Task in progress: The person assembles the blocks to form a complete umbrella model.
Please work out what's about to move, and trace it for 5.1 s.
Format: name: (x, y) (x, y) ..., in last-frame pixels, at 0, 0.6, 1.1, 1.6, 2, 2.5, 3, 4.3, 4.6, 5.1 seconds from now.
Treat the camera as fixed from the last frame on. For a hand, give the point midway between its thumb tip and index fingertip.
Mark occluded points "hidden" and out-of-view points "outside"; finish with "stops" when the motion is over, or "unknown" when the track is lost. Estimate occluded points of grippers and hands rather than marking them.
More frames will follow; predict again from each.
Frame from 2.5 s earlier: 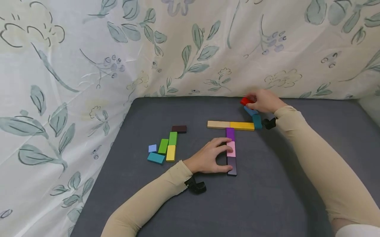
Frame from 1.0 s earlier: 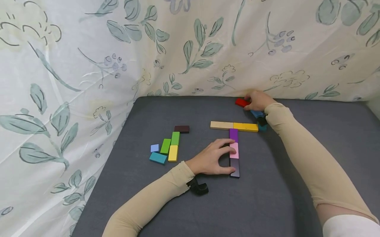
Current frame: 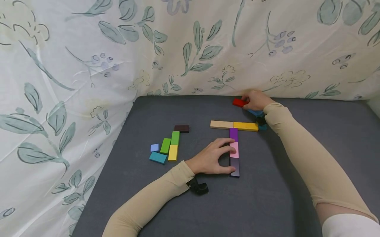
right hand: (245, 104) (245, 104) (246, 105) (246, 104) (246, 104) (246, 104) (245, 104) (233, 133) stops

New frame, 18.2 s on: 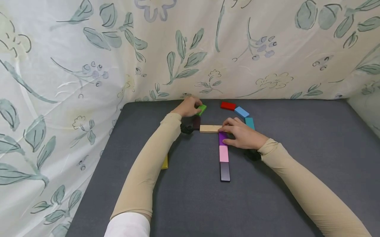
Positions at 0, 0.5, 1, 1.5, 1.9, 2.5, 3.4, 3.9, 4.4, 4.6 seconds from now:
left hand: (203, 108) (205, 110) (206, 111) (205, 111) (205, 111) (205, 111) (200, 109) (190, 119) (180, 135) (175, 143)

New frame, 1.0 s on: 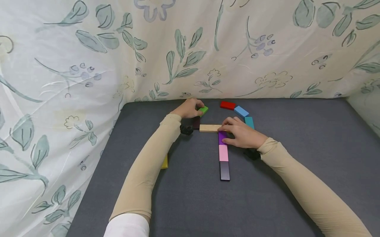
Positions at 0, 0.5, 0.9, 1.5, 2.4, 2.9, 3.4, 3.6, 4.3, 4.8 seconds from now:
left hand: (205, 110) (205, 111) (205, 111) (205, 111) (200, 109) (189, 119) (179, 134) (175, 142) (167, 159) (168, 158)

